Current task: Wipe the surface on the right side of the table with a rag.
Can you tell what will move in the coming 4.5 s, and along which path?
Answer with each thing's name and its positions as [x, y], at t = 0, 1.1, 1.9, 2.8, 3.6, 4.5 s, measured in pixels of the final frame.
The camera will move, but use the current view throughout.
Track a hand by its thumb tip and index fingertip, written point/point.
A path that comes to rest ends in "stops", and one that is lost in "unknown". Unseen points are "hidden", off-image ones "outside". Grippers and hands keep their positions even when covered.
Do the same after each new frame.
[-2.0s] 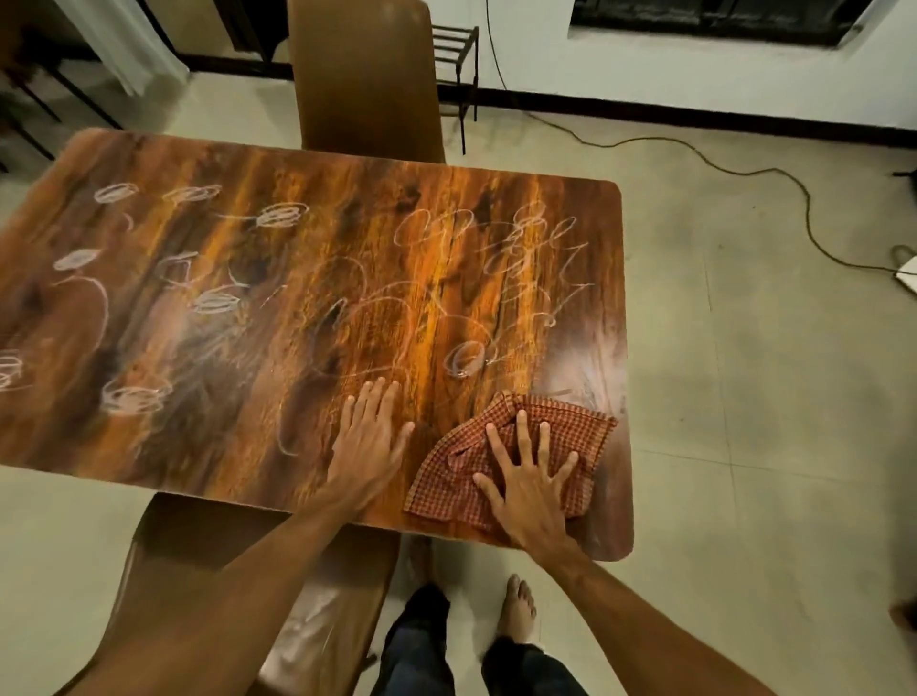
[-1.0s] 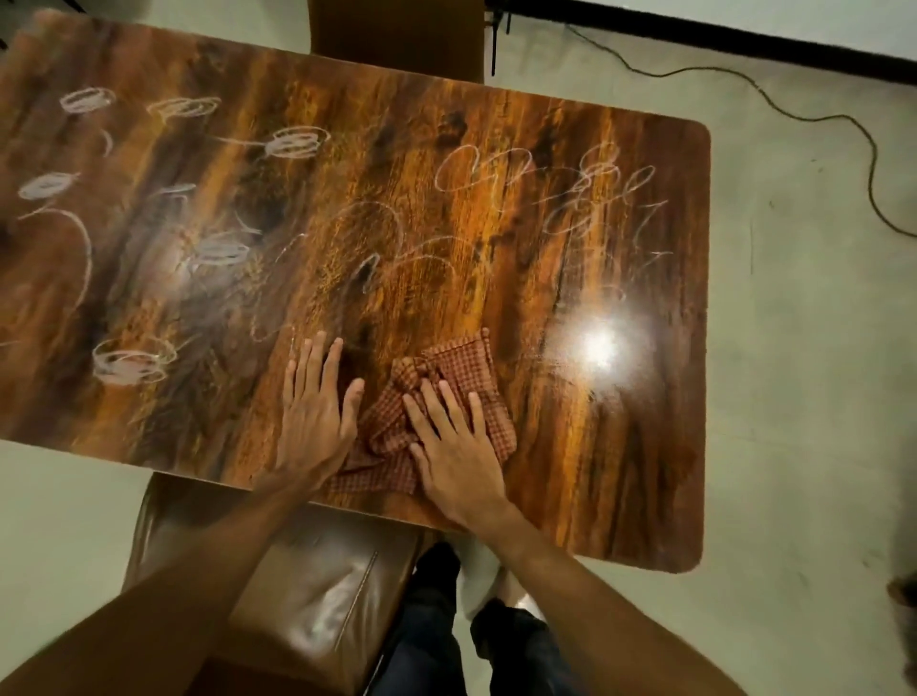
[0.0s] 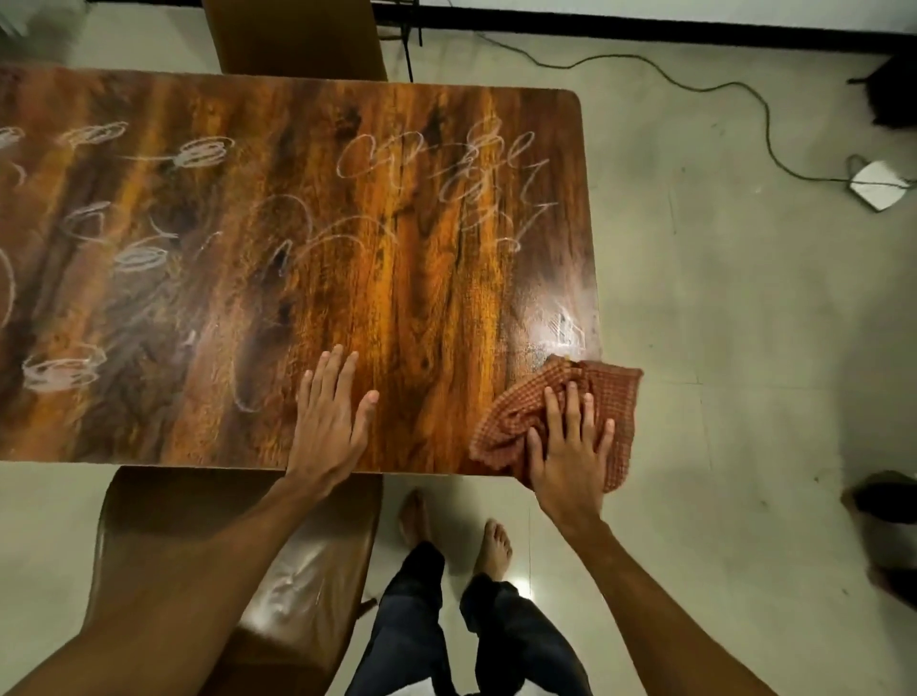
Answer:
red checkered rag: [559, 422] [403, 259] [421, 211] [355, 115] [523, 130] [462, 151]
left hand: [369, 393]/[350, 354] [334, 282]/[317, 257] [352, 215]/[332, 191] [308, 127]/[293, 110] [411, 165]/[398, 147] [412, 201]/[400, 175]
right hand: [534, 428]/[552, 395] [387, 270]/[382, 238] [388, 230]/[394, 195] [338, 126]/[335, 101] [509, 136]/[519, 114] [442, 160]/[442, 138]

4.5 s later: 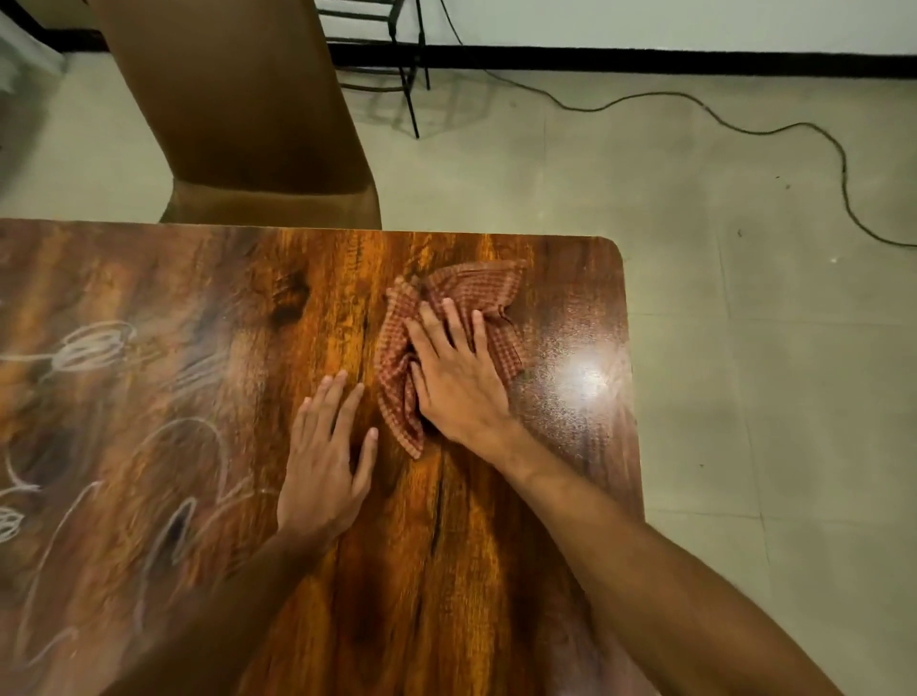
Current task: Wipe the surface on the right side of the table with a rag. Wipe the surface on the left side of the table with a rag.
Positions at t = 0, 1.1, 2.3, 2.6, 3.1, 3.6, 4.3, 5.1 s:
red checkered rag: [447, 342] [544, 345] [270, 497] [227, 521] [253, 675] outside outside [573, 591]
left hand: [370, 431]/[355, 385] [363, 431]/[344, 389] [170, 602]/[169, 554] [129, 615]/[132, 565] outside/[76, 690] outside outside [374, 598]/[367, 545]
right hand: [416, 363]/[419, 319] [514, 365]/[531, 328] [253, 521]/[235, 469] [211, 572]/[189, 520] outside/[208, 627] outside outside [535, 584]/[563, 523]

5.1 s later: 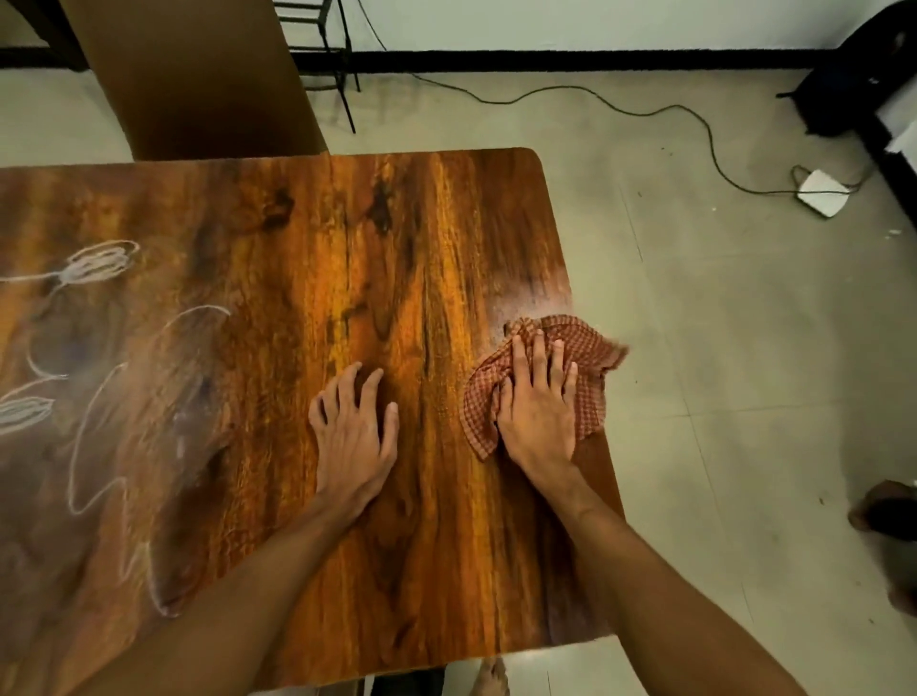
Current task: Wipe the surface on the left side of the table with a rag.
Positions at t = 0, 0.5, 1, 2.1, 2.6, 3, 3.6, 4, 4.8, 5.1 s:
red checkered rag: [539, 382] [447, 313] [348, 224] [479, 259] [494, 267] [438, 335] [263, 464] [142, 535] [217, 475] [197, 345]
left hand: [388, 406]/[375, 379] [356, 348]/[346, 328] [343, 326]/[329, 312] [346, 320]/[330, 306] [388, 373]/[361, 347] [338, 472]/[308, 444] [105, 615]/[73, 591] outside outside [66, 491]/[45, 476]
right hand: [510, 379]/[524, 339] [427, 320]/[424, 280] [324, 233]/[312, 202] [463, 280]/[454, 246] [477, 279]/[475, 246] [421, 363]/[408, 320] [250, 513]/[211, 477] [129, 581]/[85, 546] [192, 514]/[182, 467] [174, 364]/[165, 329]

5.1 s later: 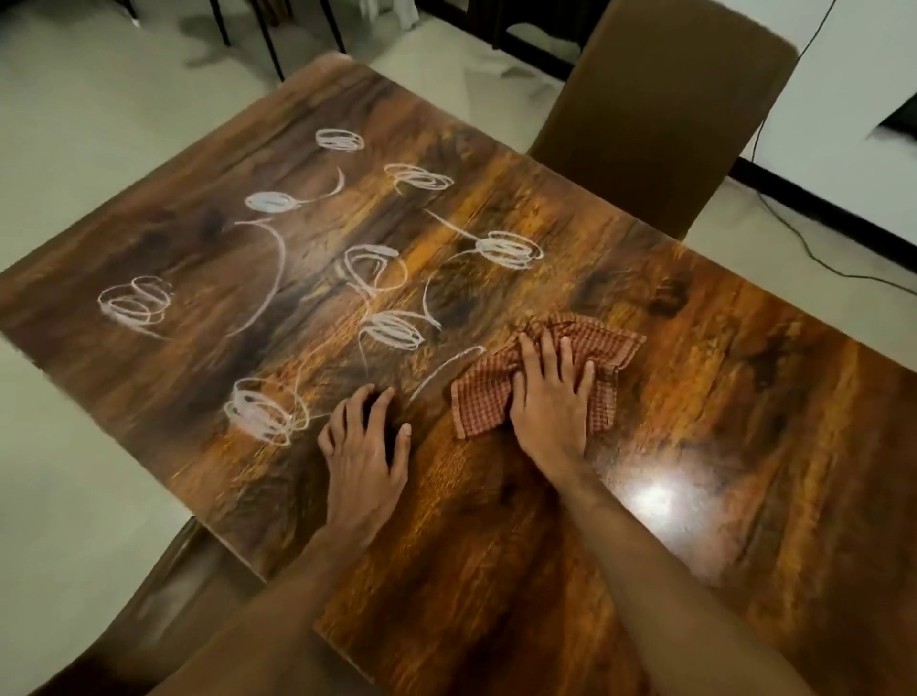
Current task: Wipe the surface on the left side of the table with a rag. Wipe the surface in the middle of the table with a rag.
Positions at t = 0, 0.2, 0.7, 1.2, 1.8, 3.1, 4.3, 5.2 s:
red checkered rag: [545, 373] [516, 375] [524, 284] [513, 250] [582, 249] [353, 451] outside outside
left hand: [403, 427]/[389, 398] [420, 388]/[405, 365] [424, 371]/[401, 356] [419, 348]/[400, 334] [423, 347]/[401, 331] [271, 471]/[269, 441] outside outside/[259, 624]
right hand: [519, 376]/[527, 340] [499, 384]/[492, 344] [502, 296]/[499, 264] [489, 260]/[490, 228] [570, 251]/[575, 226] [322, 493]/[305, 448] outside outside/[487, 667]

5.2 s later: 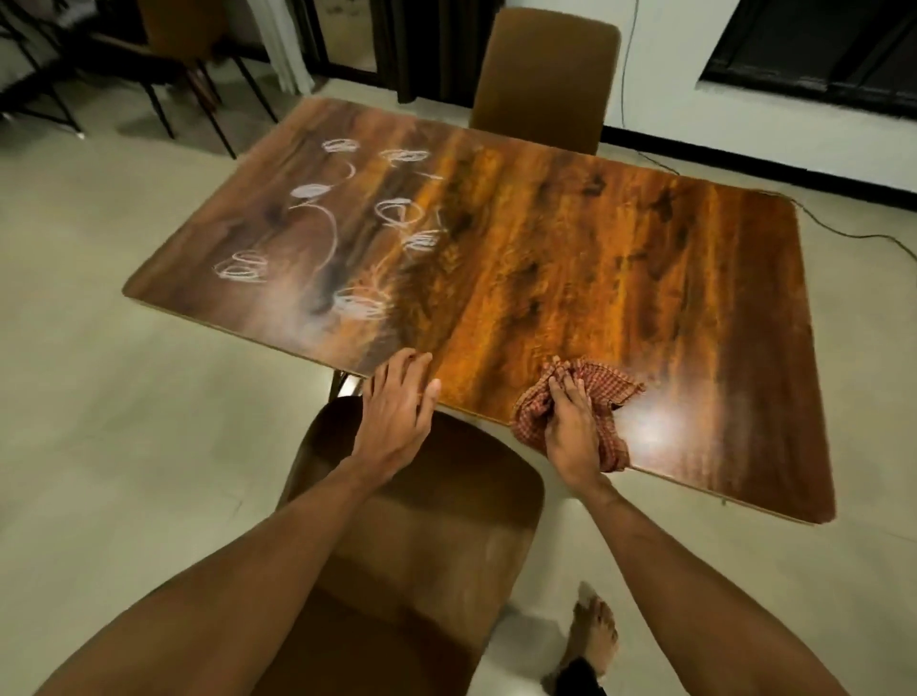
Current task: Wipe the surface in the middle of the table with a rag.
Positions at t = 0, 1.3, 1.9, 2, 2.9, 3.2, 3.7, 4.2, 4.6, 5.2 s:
red checkered rag: [576, 409] [328, 321] [384, 298] [375, 296] [268, 270] [239, 264] [220, 271] [370, 319] [386, 275] [359, 221]
left hand: [432, 381]/[428, 359] [157, 270]/[178, 259] [227, 240]/[248, 231] [243, 239]/[262, 230] [210, 213]/[236, 211] [169, 209]/[197, 209] [173, 218]/[199, 216] [279, 230]/[303, 228] [303, 222]/[323, 216] [281, 172]/[302, 175]
right hand: [561, 420]/[559, 375] [319, 318]/[328, 300] [363, 290]/[386, 268] [350, 283]/[378, 266] [240, 264]/[268, 240] [220, 255]/[246, 239] [191, 264]/[221, 246] [352, 305]/[385, 296] [359, 265]/[383, 250] [335, 208]/[363, 198]

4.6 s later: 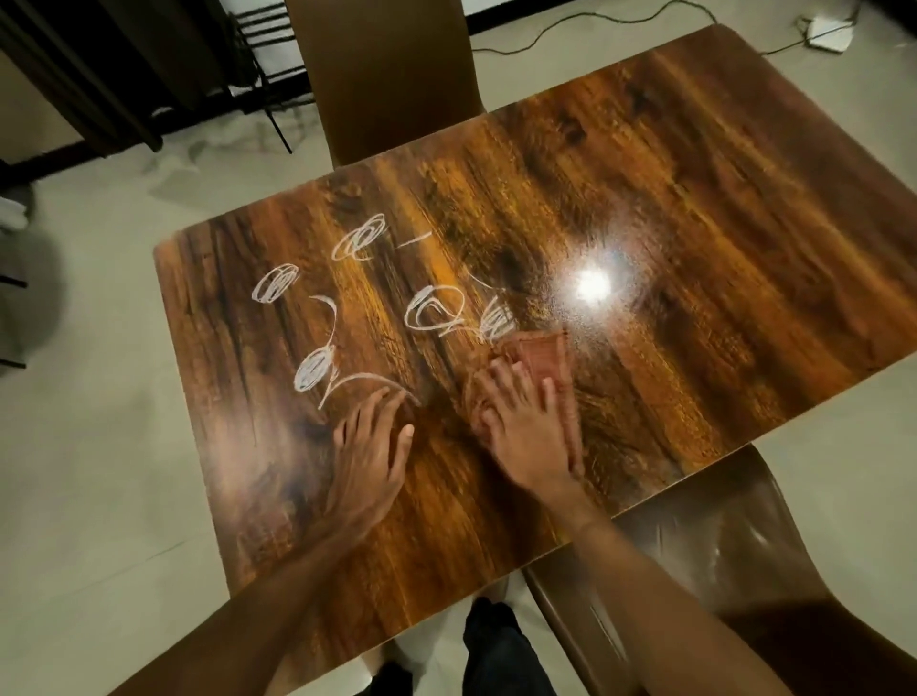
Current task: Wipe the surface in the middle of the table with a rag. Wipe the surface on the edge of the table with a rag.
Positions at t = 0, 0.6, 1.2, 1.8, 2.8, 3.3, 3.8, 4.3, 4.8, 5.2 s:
red checkered rag: [527, 395] [434, 361] [373, 375] [333, 517] [267, 393] [269, 298] [286, 275] [325, 264] [444, 285] [466, 315]
left hand: [405, 425]/[401, 394] [294, 387]/[301, 364] [235, 370]/[251, 350] [249, 427]/[272, 401] [189, 288]/[217, 275] [206, 255]/[230, 245] [215, 259]/[235, 243] [238, 240]/[264, 231] [310, 220]/[328, 213] [340, 228]/[359, 222]
right hand: [488, 409]/[487, 370] [384, 369]/[398, 330] [343, 367]/[368, 337] [302, 506]/[333, 467] [243, 361]/[283, 345] [242, 286]/[272, 264] [259, 254]/[294, 238] [294, 257]/[321, 235] [419, 264]/[454, 254] [442, 288]/[479, 281]

